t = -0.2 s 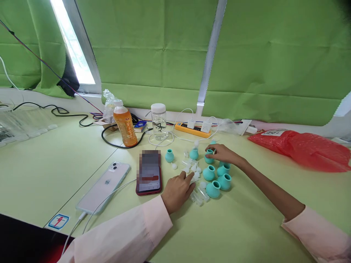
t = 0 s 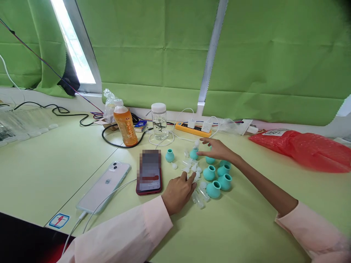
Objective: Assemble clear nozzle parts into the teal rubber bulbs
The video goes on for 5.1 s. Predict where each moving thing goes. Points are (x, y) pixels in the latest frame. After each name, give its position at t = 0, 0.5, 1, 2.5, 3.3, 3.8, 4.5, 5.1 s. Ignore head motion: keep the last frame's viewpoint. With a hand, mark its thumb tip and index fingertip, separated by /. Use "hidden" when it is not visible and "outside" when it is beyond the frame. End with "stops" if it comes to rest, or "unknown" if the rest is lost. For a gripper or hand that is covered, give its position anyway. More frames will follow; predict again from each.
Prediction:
teal rubber bulb: (194, 154) (220, 171) (219, 231) (225, 198) (216, 220) (233, 211) (243, 176) (242, 175)
teal rubber bulb: (215, 146) (215, 146) (215, 146) (215, 146) (215, 146) (215, 146) (215, 146) (225, 144)
clear plastic nozzle: (196, 148) (214, 163) (205, 207) (214, 175) (200, 201) (199, 188) hidden hidden
left hand: (195, 184)/(196, 174) (194, 178)/(191, 182) (195, 170)/(192, 178) (192, 171)/(192, 174) (207, 189)/(191, 203) (200, 176)/(193, 194) (192, 181)/(197, 171) (200, 202)/(195, 194)
right hand: (199, 153)/(200, 142) (209, 170)/(205, 169) (206, 214)/(200, 208) (219, 178)/(209, 185) (201, 195)/(204, 217) (226, 220)/(215, 212) (243, 173)/(236, 166) (222, 146)/(221, 146)

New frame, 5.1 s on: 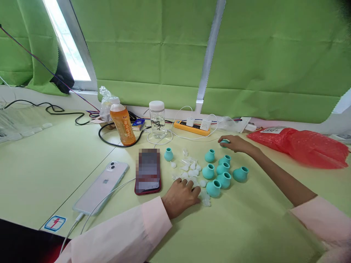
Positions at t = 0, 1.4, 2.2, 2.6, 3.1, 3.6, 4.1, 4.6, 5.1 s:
teal rubber bulb: (224, 142) (230, 196) (228, 195) (231, 193) (233, 189) (224, 219) (247, 231) (248, 188) (235, 196)
clear plastic nozzle: hidden (204, 188) (205, 187) (206, 186) (206, 182) (204, 210) (214, 241) hidden hidden
left hand: (199, 200)/(194, 192) (195, 184)/(197, 168) (204, 190)/(206, 191) (202, 193)/(203, 198) (189, 176)/(195, 176) (214, 214)/(202, 216) (210, 205)/(210, 235) (201, 197)/(207, 188) (205, 186)/(202, 177)
right hand: (221, 144)/(220, 144) (216, 197)/(219, 190) (215, 197)/(218, 189) (217, 192)/(222, 189) (220, 188)/(223, 184) (214, 226)/(208, 212) (240, 258)/(228, 231) (244, 187)/(244, 178) (227, 195)/(229, 188)

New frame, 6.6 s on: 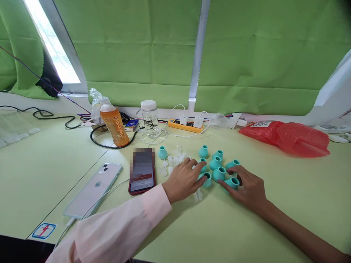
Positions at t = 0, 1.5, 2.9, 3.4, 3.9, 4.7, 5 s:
clear plastic nozzle: hidden hidden (181, 195) hidden hidden (199, 198) (198, 197)
left hand: (205, 176)/(204, 164) (89, 191)/(91, 172) unknown
right hand: (222, 179)/(229, 173) (202, 203)/(199, 206) (180, 195)/(177, 190) (184, 196)/(176, 189) (188, 193)/(182, 192) (206, 197)/(202, 196) (206, 192)/(203, 193)

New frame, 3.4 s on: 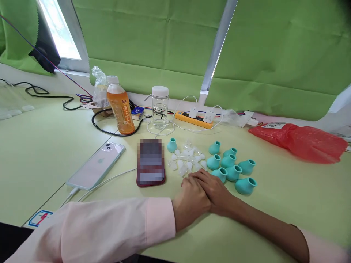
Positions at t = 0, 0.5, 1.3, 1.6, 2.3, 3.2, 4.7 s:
left hand: (197, 193)/(193, 193) (200, 199)/(193, 194) (213, 204)/(215, 195) (201, 196)/(213, 193) (205, 195)/(213, 194) (212, 196)/(215, 191) (212, 195)/(213, 191)
right hand: (196, 193)/(187, 184) (200, 190)/(193, 188) (221, 195)/(218, 194) (221, 191)/(219, 191) (218, 190)/(215, 190) (218, 198)/(215, 197) (218, 199)/(212, 194)

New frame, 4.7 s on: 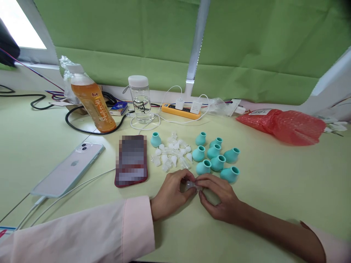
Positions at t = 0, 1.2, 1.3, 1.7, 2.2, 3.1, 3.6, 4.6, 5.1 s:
teal rubber bulb: (203, 167) (203, 167) (204, 169) (214, 181) (209, 190) (214, 189) (216, 190) (213, 192) (214, 190)
clear plastic nozzle: (192, 186) (194, 187) (194, 187) (190, 173) (193, 176) (195, 182) (198, 185) (199, 189) (201, 185)
left hand: (195, 188)/(197, 184) (196, 190)/(200, 187) (196, 190)/(200, 187) (191, 178)/(197, 165) (194, 183)/(190, 174) (201, 187)/(199, 179) (203, 191)/(203, 183) (181, 161)/(186, 156) (175, 165)/(177, 163)
right hand: (202, 192)/(195, 188) (206, 174)/(208, 156) (205, 174)/(207, 161) (211, 187)/(214, 183) (203, 193)/(200, 182) (206, 188)/(206, 182) (205, 194)/(208, 186) (204, 206)/(207, 192) (204, 198)/(206, 192)

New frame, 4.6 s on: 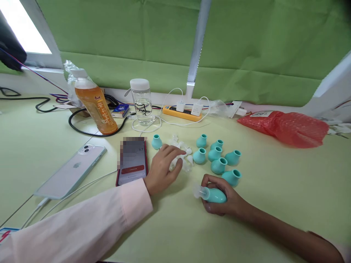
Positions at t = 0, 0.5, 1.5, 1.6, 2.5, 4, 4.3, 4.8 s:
clear plastic nozzle: (200, 192) (202, 188) (200, 184) stops
left hand: (181, 164)/(187, 159) (176, 167)/(178, 165) (200, 173)/(195, 167) (200, 174)/(197, 169) (197, 177)/(191, 177) (196, 180)/(201, 173) (203, 189)/(205, 178) (204, 187)/(207, 182)
right hand: (205, 209)/(208, 195) (205, 202)/(207, 195) (202, 193)/(203, 195) (202, 192)/(204, 195) stops

